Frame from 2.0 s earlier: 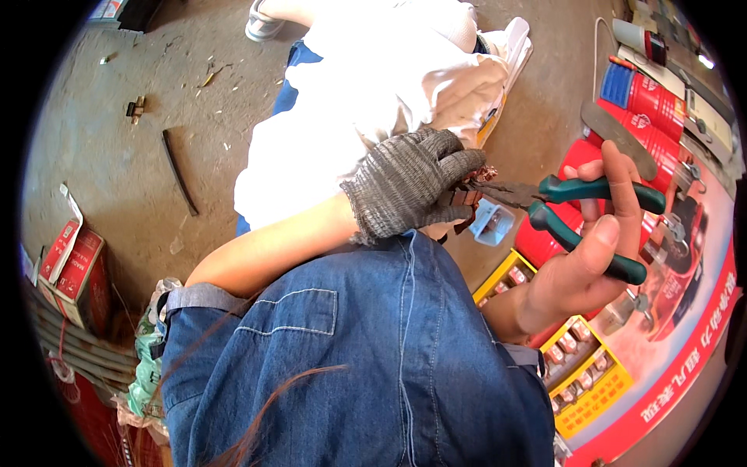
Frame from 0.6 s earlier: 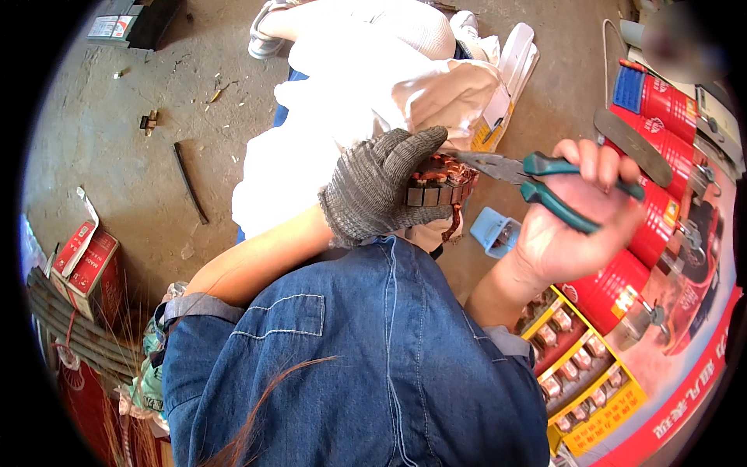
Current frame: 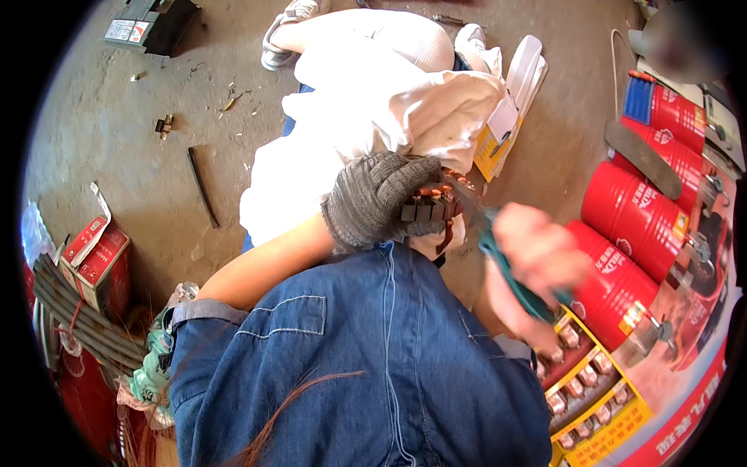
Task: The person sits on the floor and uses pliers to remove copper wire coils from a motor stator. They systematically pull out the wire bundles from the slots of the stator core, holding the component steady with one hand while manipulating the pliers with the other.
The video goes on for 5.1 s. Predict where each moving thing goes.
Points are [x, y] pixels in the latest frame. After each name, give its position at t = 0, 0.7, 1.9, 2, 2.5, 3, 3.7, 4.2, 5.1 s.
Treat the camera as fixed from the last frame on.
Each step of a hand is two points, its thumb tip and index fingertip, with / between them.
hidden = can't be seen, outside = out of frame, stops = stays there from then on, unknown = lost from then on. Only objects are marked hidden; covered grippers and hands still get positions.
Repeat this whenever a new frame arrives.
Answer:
green-handled needle-nose pliers: [488, 230] [549, 219] [432, 140] stops
motor stator with copper coils: [425, 204] [424, 203] [416, 194] [411, 189] [407, 178] [401, 168] [394, 124] [417, 134] [399, 227]
left hand: [425, 221]/[433, 165] [420, 224]/[426, 181] [419, 202]/[425, 170] [412, 188]/[415, 164] [418, 157]/[403, 154] [419, 140]/[399, 138] [401, 93]/[395, 67] [420, 97]/[410, 81] [412, 257]/[417, 215]
right hand: [540, 362]/[541, 292] [539, 229]/[569, 199] [420, 226]/[405, 243] [412, 218]/[404, 223] [428, 206]/[411, 237] [415, 182]/[396, 218] [399, 152]/[385, 168] [410, 159]/[389, 181] [472, 255]/[428, 263]

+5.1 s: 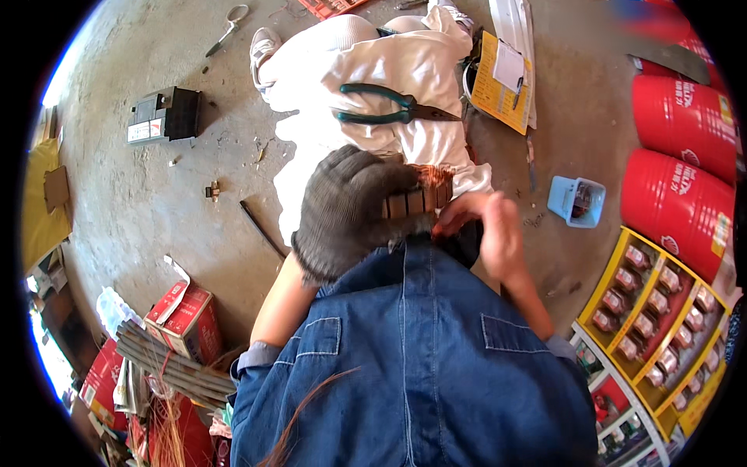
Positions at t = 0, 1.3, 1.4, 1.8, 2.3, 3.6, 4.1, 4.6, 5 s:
green-handled needle-nose pliers: [400, 107] [505, 98] [537, 112] [513, 211] [509, 220] [494, 216] stops
motor stator with copper coils: [409, 196] [380, 172] [385, 170] [392, 176] stops
left hand: [422, 218]/[409, 176] [412, 221]/[418, 195] [419, 221]/[426, 192] [450, 260]/[464, 238] [505, 254]/[493, 214] [499, 212]/[512, 212] [502, 212]/[515, 208] [497, 212]/[514, 203] [491, 206]/[509, 207]
right hand: [483, 195]/[448, 221] [522, 111]/[508, 126] [545, 136]/[533, 160] [506, 232]/[513, 237] [521, 257]/[516, 250] [507, 249]/[511, 232] [508, 249]/[515, 234] [515, 252]/[523, 220] [512, 257]/[516, 211]

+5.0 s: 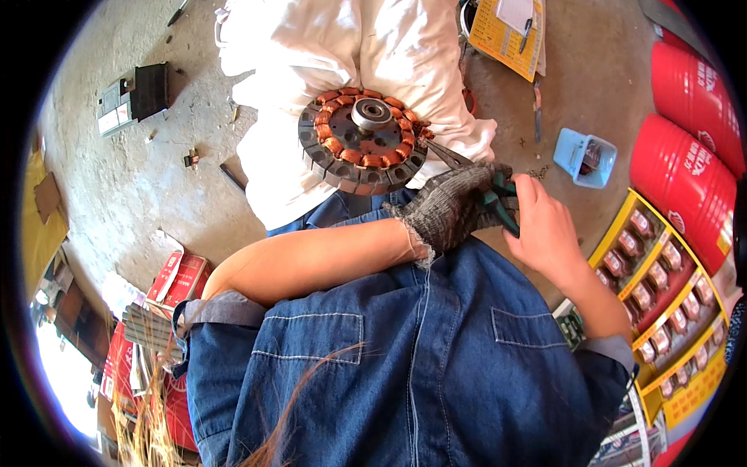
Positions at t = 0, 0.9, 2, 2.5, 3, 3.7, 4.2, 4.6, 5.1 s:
green-handled needle-nose pliers: [487, 188] [485, 185] [482, 185] [481, 182] [481, 184] [482, 179] [482, 182] [485, 177] [445, 98]
left hand: [487, 171]/[509, 172] [492, 178]/[505, 172] [485, 179]/[502, 180] [486, 175]/[498, 172] [492, 181]/[507, 179] [487, 170]/[505, 171] [485, 160]/[501, 171] [489, 160]/[504, 167] [415, 220]/[452, 191]
right hand: [509, 228]/[518, 176] [510, 226]/[510, 152] [512, 228]/[502, 156] [505, 224]/[494, 155] [509, 228]/[500, 153] [513, 218]/[502, 145] [513, 219]/[496, 147] [514, 210]/[493, 142] [477, 142]/[452, 75]

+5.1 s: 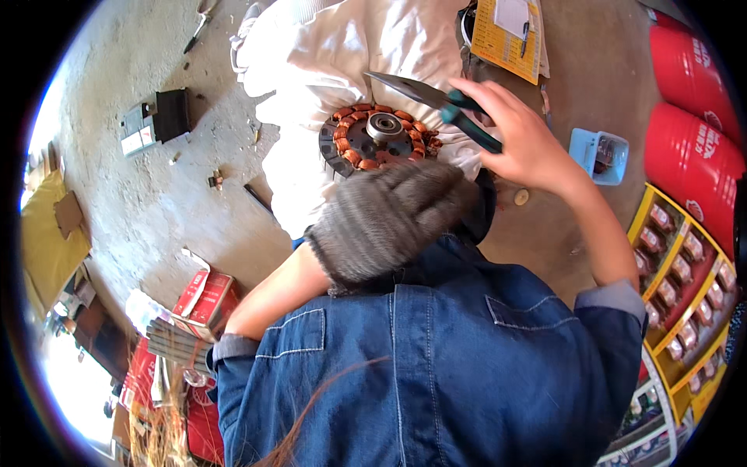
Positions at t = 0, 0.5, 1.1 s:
green-handled needle-nose pliers: [449, 105] [413, 69] [413, 69]
motor stator with copper coils: [377, 142] [387, 107] [410, 124]
left hand: [431, 221]/[462, 191] [383, 131]/[355, 93] [423, 128]/[398, 104]
right hand: [486, 146]/[455, 84] [452, 137]/[451, 130] [429, 131]/[426, 165]

